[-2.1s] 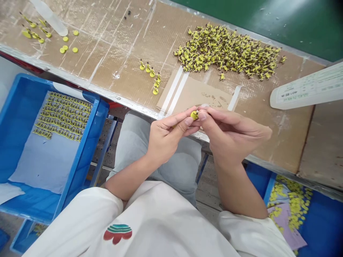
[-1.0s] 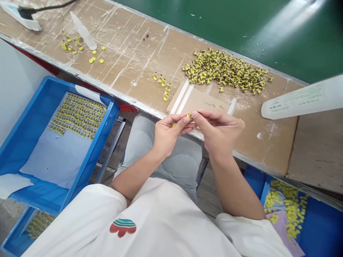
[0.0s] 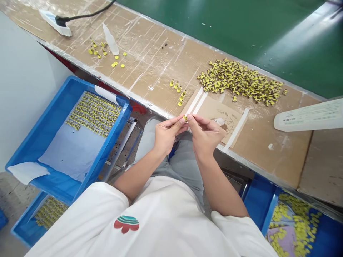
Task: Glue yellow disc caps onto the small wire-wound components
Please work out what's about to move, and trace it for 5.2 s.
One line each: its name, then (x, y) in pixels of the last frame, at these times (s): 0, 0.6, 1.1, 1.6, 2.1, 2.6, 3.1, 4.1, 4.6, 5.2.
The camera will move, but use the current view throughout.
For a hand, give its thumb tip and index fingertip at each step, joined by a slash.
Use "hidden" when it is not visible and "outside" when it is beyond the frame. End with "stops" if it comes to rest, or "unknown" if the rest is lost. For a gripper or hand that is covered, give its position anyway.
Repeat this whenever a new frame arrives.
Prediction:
yellow-capped wire-wound component: (186, 118) (170, 111) (170, 93) stops
yellow disc cap: hidden hidden (154, 116) (150, 116) (151, 115) (167, 117) (195, 137) (203, 127) (203, 116) (203, 113)
left hand: (185, 119)/(185, 115) (168, 113)/(168, 110) (148, 103)/(159, 103) (147, 106)/(153, 104) (148, 107)/(155, 104) (160, 110)/(171, 104) (196, 138)/(199, 133) (209, 131)/(202, 123) (202, 116)/(202, 112) (203, 113)/(203, 110)
right hand: (189, 116)/(192, 115) (172, 110)/(176, 108) (170, 93)/(172, 92) (171, 90)/(172, 90) (166, 92)/(169, 91) (171, 117)/(174, 111) (199, 135)/(201, 129) (236, 97)/(242, 92) (235, 97)/(232, 99) (246, 105)/(243, 104)

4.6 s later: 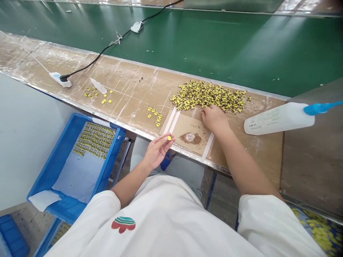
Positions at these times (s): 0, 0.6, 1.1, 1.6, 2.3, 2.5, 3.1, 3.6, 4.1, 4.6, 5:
yellow disc cap: (169, 138) (172, 134) (171, 133) (175, 127) stops
small wire-wound component: hidden hidden (216, 121) (213, 124) (194, 135) stops
left hand: (168, 138)/(169, 134) (171, 134)/(172, 130) (171, 135)/(171, 130) (175, 129)/(176, 124) (175, 126)/(176, 121) stops
right hand: (203, 113)/(203, 113) (213, 118)/(212, 117) (214, 122)/(217, 117) (215, 125)/(219, 123) (196, 136)/(201, 133) (195, 137)/(199, 134) (194, 137)/(197, 136) (195, 137)/(198, 136) (194, 138)/(197, 137) (193, 137)/(196, 137) (195, 137)/(199, 136)

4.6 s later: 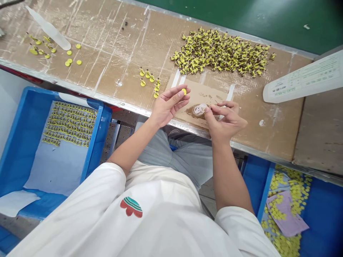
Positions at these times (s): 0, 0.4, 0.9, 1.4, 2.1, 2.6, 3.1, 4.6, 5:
yellow disc cap: (184, 91) (184, 91) (194, 104) (210, 122) (210, 124) (211, 124) (210, 124) (208, 126) (206, 124)
small wire-wound component: (205, 109) (209, 107) (235, 110) (225, 123) (221, 125) (219, 125) (218, 125) (212, 127) (209, 124)
left hand: (181, 92)/(184, 85) (181, 91)/(184, 84) (193, 105)/(194, 98) (208, 122)/(213, 116) (209, 125)/(213, 117) (211, 125)/(213, 118) (209, 124)/(213, 117) (208, 128)/(210, 121) (207, 127)/(206, 118)
right hand: (207, 108)/(210, 108) (211, 107)/(215, 106) (243, 110)/(244, 108) (232, 124)/(238, 121) (228, 125)/(233, 124) (227, 124)/(232, 124) (226, 124)/(232, 123) (217, 127)/(225, 124) (212, 126)/(221, 123)

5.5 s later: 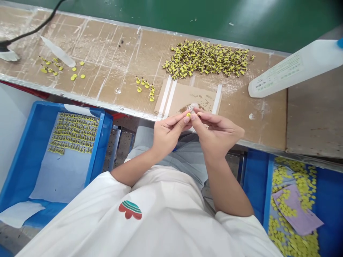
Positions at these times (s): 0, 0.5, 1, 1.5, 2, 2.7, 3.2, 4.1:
yellow disc cap: (189, 116) (186, 117) (184, 120) (184, 127) (179, 130) (172, 123) (166, 133) (138, 137)
small wire-wound component: (190, 116) (189, 117) (185, 120) (186, 127) (182, 130) (174, 123) (168, 132) (139, 136)
left hand: (190, 119)/(192, 111) (186, 125)/(188, 113) (184, 127)/(184, 116) (182, 135)/(187, 124) (178, 137)/(181, 125) (174, 131)/(173, 118) (168, 139)/(165, 129) (142, 145)/(136, 137)
right hand: (193, 116)/(199, 113) (191, 116)/(198, 115) (188, 119)/(195, 118) (188, 125)/(195, 125) (184, 128)/(191, 128) (176, 119)/(185, 120) (169, 128)/(176, 126) (142, 136)/(147, 130)

